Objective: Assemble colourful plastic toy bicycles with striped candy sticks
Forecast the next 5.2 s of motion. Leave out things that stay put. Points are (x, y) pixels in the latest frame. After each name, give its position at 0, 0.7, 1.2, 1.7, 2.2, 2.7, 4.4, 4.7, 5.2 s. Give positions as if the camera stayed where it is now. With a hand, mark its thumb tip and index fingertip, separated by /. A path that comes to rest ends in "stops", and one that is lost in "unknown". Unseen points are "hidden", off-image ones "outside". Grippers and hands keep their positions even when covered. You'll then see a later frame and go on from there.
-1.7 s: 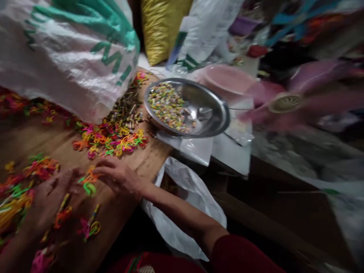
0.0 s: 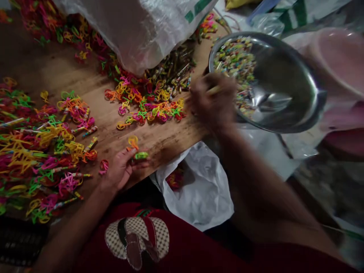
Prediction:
orange toy bicycle with green and yellow wheels: (136, 150) (123, 144) (124, 146) (134, 149) (136, 153) (138, 154) hidden hidden hidden
striped candy stick: hidden hidden (134, 132) (139, 150) (138, 152) (141, 154) hidden hidden hidden
striped candy stick: hidden hidden hidden (147, 137) (147, 137) (147, 137) (149, 134) (160, 132) (162, 123)
left hand: (137, 148)/(139, 150) (127, 145)/(124, 147) (127, 148)/(125, 148) (136, 151)/(137, 151) (136, 156)/(137, 157) (139, 157)/(138, 158) (105, 120)/(102, 113) (148, 119)/(150, 114) (135, 116)/(132, 118)

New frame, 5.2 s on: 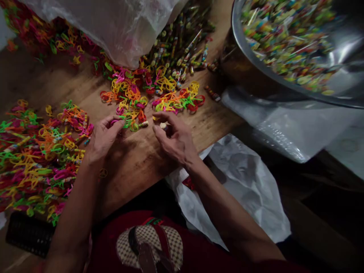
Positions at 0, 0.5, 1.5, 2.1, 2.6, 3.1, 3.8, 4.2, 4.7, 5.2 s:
green toy bicycle with pink and lime wheels: (125, 121) (138, 136) (133, 149) (141, 159) (147, 157) (145, 166) (96, 150) hidden hidden hidden
striped candy stick: (160, 124) (147, 136) (141, 147) (144, 162) (154, 158) (150, 167) (111, 141) hidden hidden hidden
striped candy stick: (142, 124) (142, 124) (142, 124) (142, 124) (142, 124) (142, 124) (142, 124) (134, 130) (163, 133) (153, 129)
left hand: (127, 120)/(125, 123) (134, 135)/(138, 130) (137, 151)/(139, 152) (143, 162)/(143, 164) (150, 161)/(149, 164) (147, 169)/(150, 170) (100, 154)/(100, 155) unknown
right hand: (152, 129)/(150, 121) (142, 134)/(146, 143) (143, 147)/(138, 145) (150, 167)/(142, 163) (157, 164)/(152, 160) (160, 170)/(151, 175) (150, 148)/(145, 135) (140, 129)/(135, 130) (157, 138)/(156, 131) (146, 131)/(147, 127)

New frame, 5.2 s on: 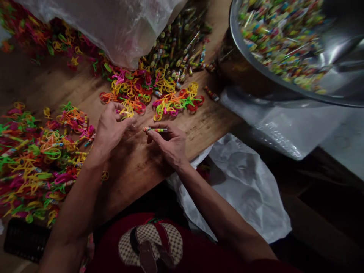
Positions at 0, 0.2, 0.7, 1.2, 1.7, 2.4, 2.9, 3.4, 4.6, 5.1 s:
yellow toy bicycle with red and lime wheels: (127, 111) (134, 129) (135, 134) (140, 138) (142, 143) (140, 143) (137, 142) (137, 144) hidden hidden
yellow toy bicycle with magenta and lime wheels: hidden hidden hidden hidden hidden hidden hidden hidden (162, 103) (158, 111)
striped candy stick: (155, 130) (150, 133) (149, 134) (148, 137) (149, 142) (146, 145) (140, 149) (149, 154) hidden hidden
left hand: (138, 119)/(127, 107) (143, 137)/(136, 128) (135, 132)/(139, 134) (139, 137)/(137, 138) (141, 141)/(140, 142) (143, 141)/(138, 143) (138, 145)/(139, 143) (141, 146)/(136, 135) unknown
right hand: (148, 131)/(150, 128) (142, 134)/(143, 132) (145, 136)/(143, 133) (150, 137)/(145, 136) (150, 144)/(149, 145) (147, 144)/(146, 148) (139, 147)/(133, 137) (145, 139)/(138, 141) (161, 105)/(163, 100) (168, 102)/(156, 100)

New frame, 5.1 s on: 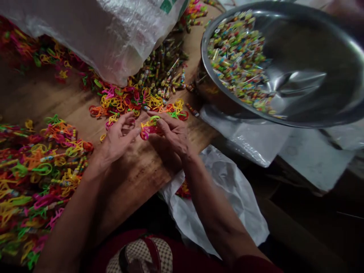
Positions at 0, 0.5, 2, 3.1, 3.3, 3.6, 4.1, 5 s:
yellow toy bicycle with magenta and lime wheels: (148, 127) (131, 142) (138, 144) (139, 141) (140, 141) (141, 140) (152, 142) (133, 156)
pink toy bicycle with yellow and red wheels: (155, 129) (138, 140) hidden hidden hidden hidden (158, 140) (150, 139)
left hand: (140, 129)/(137, 115) (134, 142)/(124, 139) (144, 154)/(139, 147) (141, 149)/(134, 146) (141, 148)/(136, 144) (144, 149)/(139, 144) (158, 152)/(148, 147) (139, 164)/(138, 159)
right hand: (157, 120)/(146, 116) (131, 145)/(127, 137) (138, 138)/(136, 127) (150, 143)/(145, 141) (149, 144)/(144, 144) (149, 144)/(145, 144) (160, 140)/(157, 140) (141, 145)/(136, 139)

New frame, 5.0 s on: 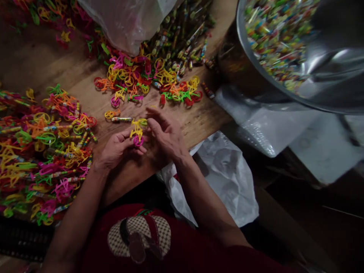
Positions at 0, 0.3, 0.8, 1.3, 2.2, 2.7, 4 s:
yellow toy bicycle with magenta and lime wheels: (138, 132) (141, 135) (135, 123) (133, 129) (137, 137) (141, 144) (147, 148)
red-orange striped candy stick: (208, 90) (208, 90) (211, 82) (212, 85) (143, 136) (143, 142) (151, 148)
left hand: (145, 140)/(143, 136) (144, 140)/(141, 133) (138, 127)/(136, 126) (136, 131)/(134, 133) (138, 137)/(135, 140) (146, 142)/(140, 146) (149, 143)/(145, 147)
right hand: (148, 120)/(143, 115) (145, 125)/(140, 125) (211, 88)/(204, 86) (199, 92)/(199, 92) (146, 136)/(140, 135) (151, 144)/(141, 142) (149, 148)/(155, 152)

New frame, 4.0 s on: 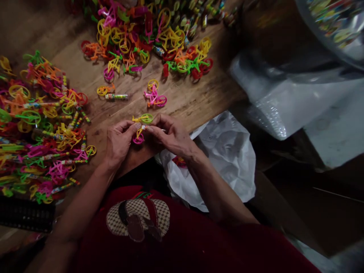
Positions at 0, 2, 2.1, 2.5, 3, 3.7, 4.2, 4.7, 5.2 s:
pink toy bicycle with yellow and red wheels: (154, 95) (148, 100) (142, 103) (128, 96) (118, 94) (124, 113) (133, 110) (140, 119) (146, 126)
striped candy stick with blue band: hidden hidden hidden hidden hidden (135, 96) (143, 112) (154, 119) (151, 127)
left hand: (144, 123)/(140, 128) (114, 105)/(109, 101) (143, 107)/(137, 107) (134, 93)/(129, 99) (124, 95)/(121, 98) (126, 111)/(126, 115) (136, 112)/(135, 113) (142, 121)/(141, 125) (150, 129)/(148, 131)
right hand: (143, 128)/(151, 133) (150, 107)/(149, 110) (145, 111)/(144, 114) (186, 61)/(179, 64) (149, 43)/(151, 51) (130, 105)/(129, 102) (144, 114)/(136, 112) (150, 122)/(145, 121) (157, 129)/(147, 133)

